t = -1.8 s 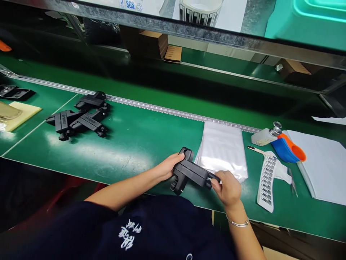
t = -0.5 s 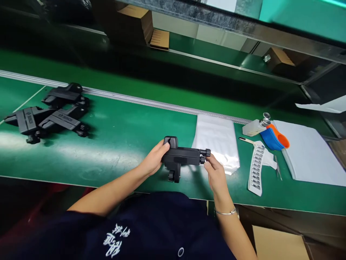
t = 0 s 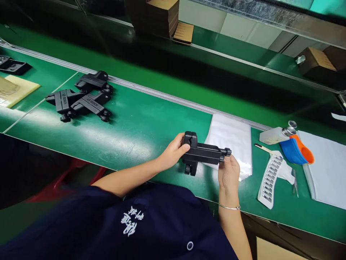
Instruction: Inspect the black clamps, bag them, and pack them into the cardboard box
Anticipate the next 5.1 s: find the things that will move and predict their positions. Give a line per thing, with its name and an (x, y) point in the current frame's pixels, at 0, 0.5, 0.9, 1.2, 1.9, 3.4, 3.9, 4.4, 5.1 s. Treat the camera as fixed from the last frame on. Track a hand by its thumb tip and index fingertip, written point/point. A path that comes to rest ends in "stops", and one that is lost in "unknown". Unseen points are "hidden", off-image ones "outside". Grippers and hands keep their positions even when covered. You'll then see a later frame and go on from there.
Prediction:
black clamp with knobs: (201, 153) (199, 149) (201, 151) (199, 151) (202, 151) hidden (163, 148) stops
black plastic clamp housing: hidden hidden hidden hidden hidden hidden (3, 173) (111, 134) (133, 140)
right hand: (226, 155)/(223, 154) (219, 155)/(218, 152) (220, 153)/(216, 154) stops

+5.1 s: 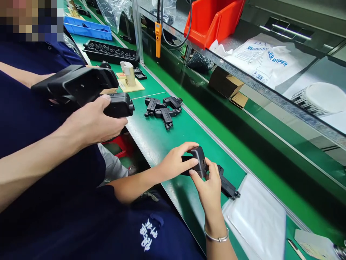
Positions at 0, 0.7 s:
left hand: (197, 160)/(199, 146) (187, 147)/(195, 146)

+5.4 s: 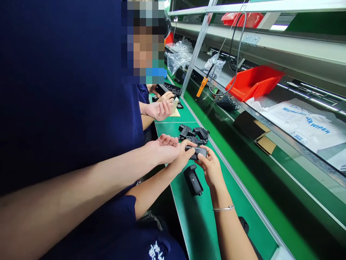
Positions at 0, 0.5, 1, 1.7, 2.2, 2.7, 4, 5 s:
black plastic clamp housing: (193, 180) (193, 180) (193, 180) (193, 180) (193, 180) (193, 180) (185, 181) (177, 161)
black plastic clamp housing: (197, 152) (196, 153) (204, 180) (206, 183) (205, 182) (206, 183) (192, 176) (186, 157)
right hand: (198, 153)/(200, 147) (198, 151)/(199, 147) (196, 188)/(202, 185) (203, 193)/(202, 190) (204, 194)/(202, 191) (206, 199)/(205, 194) (200, 180)/(197, 176) (188, 232)/(188, 215)

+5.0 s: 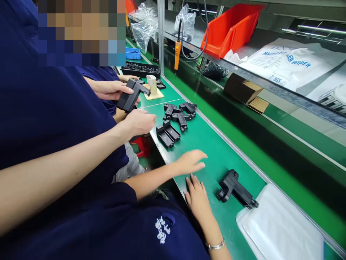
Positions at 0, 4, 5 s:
left hand: (202, 163)/(206, 158) outside unknown

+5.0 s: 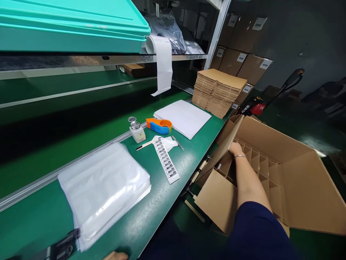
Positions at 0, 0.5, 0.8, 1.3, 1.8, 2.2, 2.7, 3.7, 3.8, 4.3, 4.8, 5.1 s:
black clamp with knobs: (54, 251) (54, 251) (54, 251) (39, 258) outside outside (74, 245) outside outside outside (54, 250) (54, 251)

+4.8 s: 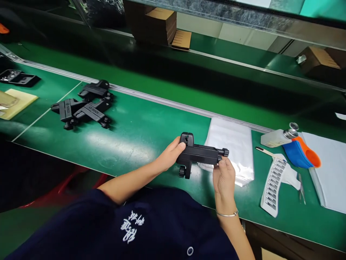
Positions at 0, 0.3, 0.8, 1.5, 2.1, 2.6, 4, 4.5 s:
black clamp with knobs: (197, 154) (193, 153) (191, 151) (189, 145) (207, 154) (205, 165) (188, 163) (182, 146)
left hand: (185, 142)/(189, 142) (181, 141)/(187, 139) (179, 138)/(185, 140) (177, 129)/(183, 135) (193, 144)/(202, 137) (203, 148)/(206, 140) (191, 144)/(200, 150) (178, 136)/(174, 124)
right hand: (221, 159)/(217, 157) (219, 156)/(215, 155) (214, 159)/(213, 156) (211, 161)/(213, 150) (222, 156)/(221, 151) (217, 158)/(205, 158) (194, 175)/(203, 160) (273, 205)/(272, 214)

